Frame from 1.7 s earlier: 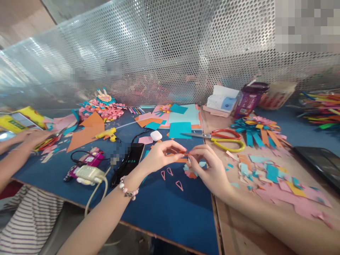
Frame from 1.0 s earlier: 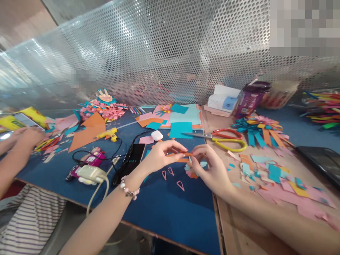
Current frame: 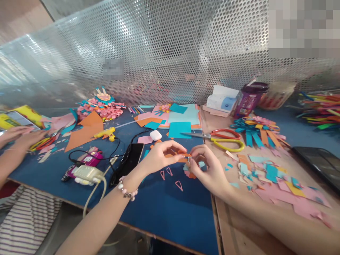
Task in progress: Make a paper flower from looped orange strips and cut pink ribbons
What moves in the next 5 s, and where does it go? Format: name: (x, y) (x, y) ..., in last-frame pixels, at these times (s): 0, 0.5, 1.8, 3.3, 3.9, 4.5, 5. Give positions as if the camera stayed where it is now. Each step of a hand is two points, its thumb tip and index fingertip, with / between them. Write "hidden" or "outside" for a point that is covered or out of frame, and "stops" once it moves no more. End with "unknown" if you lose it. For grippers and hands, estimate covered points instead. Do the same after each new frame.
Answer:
right hand: (191, 159)/(192, 158) (191, 160)/(193, 160) (191, 161)/(193, 161) (190, 161)/(191, 159) (192, 157)/(189, 158) (189, 158)/(186, 157) (187, 158)/(186, 156)

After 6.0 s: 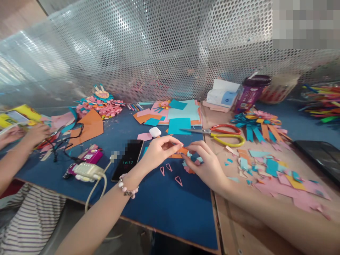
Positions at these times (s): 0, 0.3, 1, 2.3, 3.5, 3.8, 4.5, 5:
orange paper strip loop: (183, 151) (184, 151) (184, 151) (185, 151) (183, 149) (186, 149) (183, 146) (191, 141)
left hand: (182, 146)/(182, 146) (181, 146)/(182, 146) (183, 147)/(183, 148) (182, 150)/(183, 149) (184, 155)/(188, 147) (182, 148)/(184, 146) (181, 148)/(181, 145) (161, 155)/(170, 149)
right hand: (185, 155)/(186, 151) (185, 155)/(186, 152) (187, 154)/(186, 155) (188, 154)/(187, 159) (187, 153)/(186, 156) (188, 152)/(189, 157) (188, 149)/(185, 147) (196, 142)/(197, 135)

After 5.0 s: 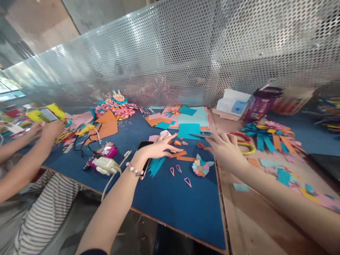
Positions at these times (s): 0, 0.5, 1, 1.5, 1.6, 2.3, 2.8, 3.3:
orange paper strip: (180, 154) (178, 148) (179, 144) (178, 142) (176, 136) (173, 134) (160, 128) (159, 128)
left hand: (171, 157)/(180, 152) (179, 153)/(183, 151) (180, 148)/(183, 144) (180, 145)/(184, 141) (179, 143)/(183, 142) (170, 140)/(173, 124) (157, 135)/(156, 123) (156, 135)/(156, 125)

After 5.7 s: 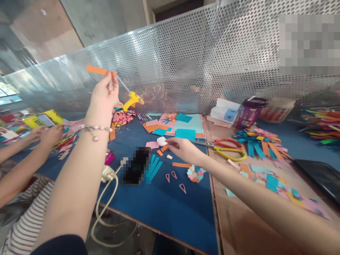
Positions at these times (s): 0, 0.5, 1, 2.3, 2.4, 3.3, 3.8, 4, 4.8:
orange paper strip: (100, 71) (168, 82) (174, 117) (164, 140) (164, 140) (164, 140) (164, 140) (164, 140) (161, 137)
yellow hot glue gun: (133, 100) (175, 117) (185, 134) (183, 160) (183, 160) (184, 160) (184, 160) (184, 160) (186, 157)
left hand: (109, 75)/(110, 73) (171, 90)/(181, 84) (182, 130)/(181, 131) (164, 143)/(164, 142) (164, 143)/(164, 142) (164, 143)/(164, 143) (164, 143)/(163, 143) (164, 143)/(163, 143) (160, 139)/(159, 140)

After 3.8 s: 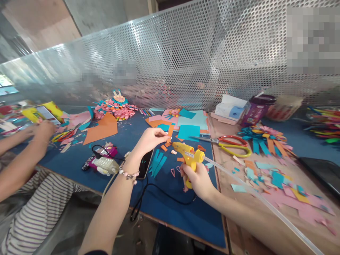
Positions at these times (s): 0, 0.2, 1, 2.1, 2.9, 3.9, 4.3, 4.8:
orange paper strip: (169, 135) (170, 135) (166, 132) (149, 114) (188, 145) stops
yellow hot glue gun: (190, 155) (190, 155) (193, 152) (128, 129) stops
left hand: (170, 138)/(168, 138) (170, 138)/(168, 138) (166, 134)/(165, 135) (152, 119)/(152, 120) (186, 148)/(186, 147) (185, 152)/(184, 150) (187, 151)/(185, 149) (186, 149)/(185, 148)
right hand: (182, 166)/(184, 175) (182, 165)/(183, 174) (182, 160)/(180, 162) (151, 111)/(150, 113) (194, 140)/(191, 139) (198, 151)/(190, 147) stops

